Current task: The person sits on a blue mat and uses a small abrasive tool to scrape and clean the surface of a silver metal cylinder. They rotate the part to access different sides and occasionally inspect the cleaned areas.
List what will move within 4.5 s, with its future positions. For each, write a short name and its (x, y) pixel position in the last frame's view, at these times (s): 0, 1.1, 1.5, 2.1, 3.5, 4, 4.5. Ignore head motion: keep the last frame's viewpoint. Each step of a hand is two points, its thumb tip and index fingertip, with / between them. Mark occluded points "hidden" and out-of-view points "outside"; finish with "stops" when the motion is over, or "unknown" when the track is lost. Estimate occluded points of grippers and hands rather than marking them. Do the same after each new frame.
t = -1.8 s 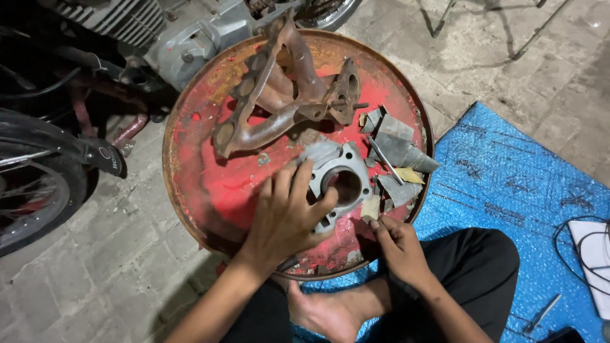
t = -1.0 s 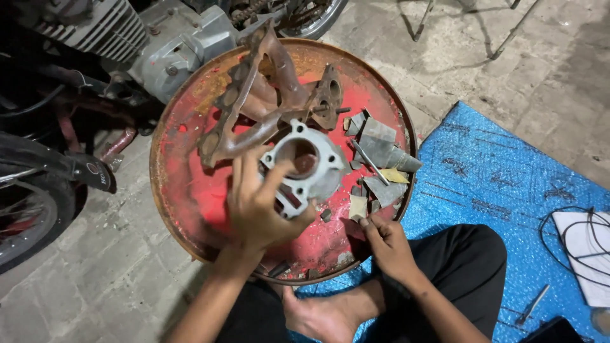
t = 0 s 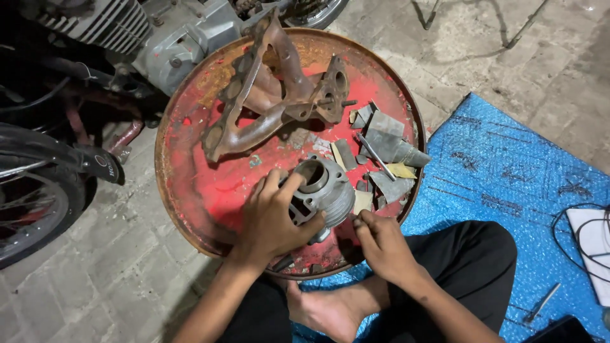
small piece of sandpaper: (355, 218) (337, 231) (338, 230) (336, 230) (339, 229) (339, 225) (333, 224)
right hand: (361, 227)/(363, 237) (342, 240)/(343, 252) (344, 237)/(344, 250) (339, 235)/(334, 252) (345, 232)/(345, 250) (347, 228)/(351, 249) (335, 226)/(332, 248)

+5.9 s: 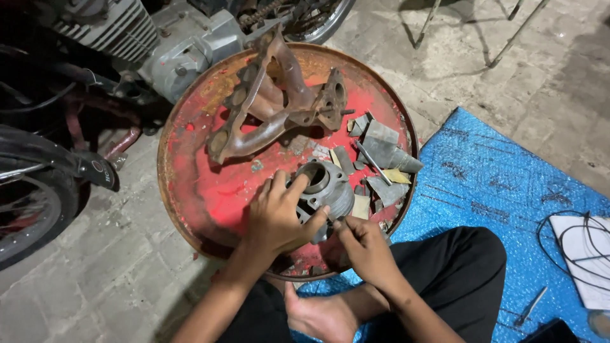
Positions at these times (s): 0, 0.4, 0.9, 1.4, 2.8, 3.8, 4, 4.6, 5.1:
right hand: (337, 228)/(338, 246) (332, 231)/(331, 242) (334, 227)/(336, 249) (336, 231)/(343, 251) (330, 228)/(340, 247) (325, 223)/(338, 242) (327, 222)/(342, 244) stops

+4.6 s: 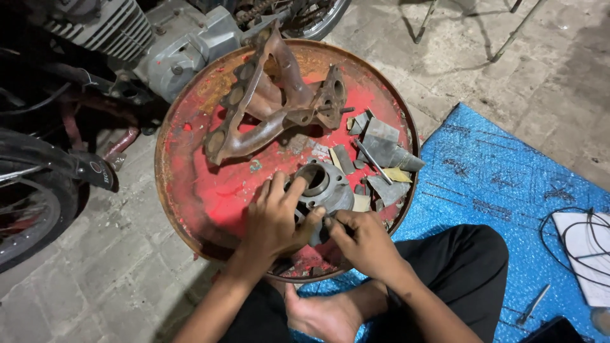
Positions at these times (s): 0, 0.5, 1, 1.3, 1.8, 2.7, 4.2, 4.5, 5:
small piece of sandpaper: (326, 219) (326, 217) (358, 213) (362, 195) (349, 198) (341, 228) (349, 224) (349, 227) (353, 228)
left hand: (324, 210)/(304, 189) (322, 206)/(302, 188) (322, 202)/(304, 182) (322, 206)/(303, 188) (334, 220)/(307, 193) (325, 233)/(312, 198) (323, 218)/(305, 181) stops
right hand: (330, 224)/(344, 244) (331, 222)/(338, 243) (355, 221)/(357, 235) (362, 202)/(366, 214) (352, 203)/(355, 215) (345, 235)/(348, 244) (352, 232)/(355, 237) (353, 237)/(358, 243) (356, 238)/(360, 245)

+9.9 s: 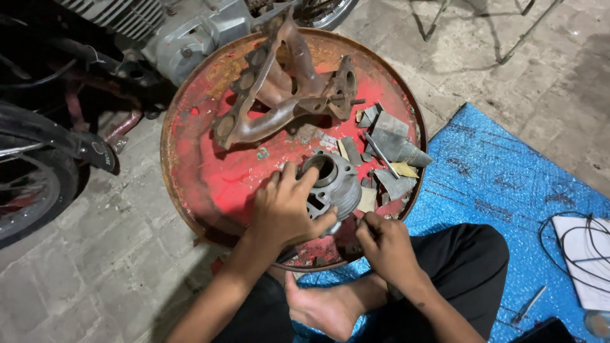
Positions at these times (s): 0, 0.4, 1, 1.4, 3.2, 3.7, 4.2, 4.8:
small piece of sandpaper: (358, 217) (359, 204) (365, 195) (360, 191) hidden hidden hidden (361, 214)
left hand: (332, 208)/(313, 169) (319, 195)/(300, 171) (326, 192)/(302, 171) (327, 195)/(303, 173) (330, 209)/(309, 179) (331, 209)/(308, 180) (331, 209)/(309, 179) (328, 211)/(311, 167)
right hand: (360, 227)/(364, 234) (370, 214)/(366, 217) (371, 204)/(368, 203) (365, 202)/(367, 204) unknown

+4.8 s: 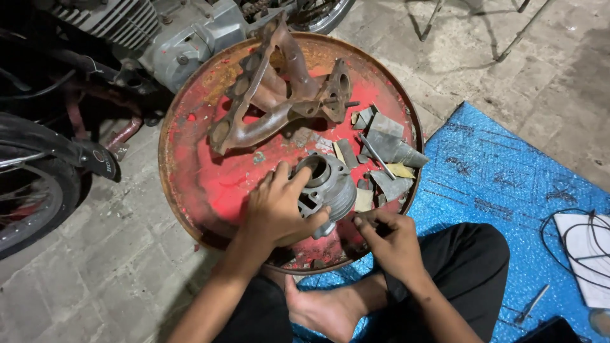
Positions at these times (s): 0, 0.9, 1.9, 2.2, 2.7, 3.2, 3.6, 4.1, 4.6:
small piece of sandpaper: (357, 217) (337, 230) (342, 229) (345, 228) (356, 214) (351, 219) (352, 213) (336, 217) (337, 220)
left hand: (324, 214)/(307, 171) (323, 216)/(306, 177) (323, 214)/(306, 175) (323, 214)/(306, 176) (328, 215)/(305, 186) (331, 214)/(307, 183) (336, 216)/(309, 190) (333, 205)/(306, 188) (333, 209)/(307, 183)
right hand: (360, 225)/(359, 226) (341, 240)/(351, 248) (345, 233)/(348, 239) (347, 232)/(350, 238) (353, 220)/(359, 229) (353, 226)/(359, 233) (350, 221)/(359, 229) (340, 221)/(344, 225) (337, 219)/(345, 226)

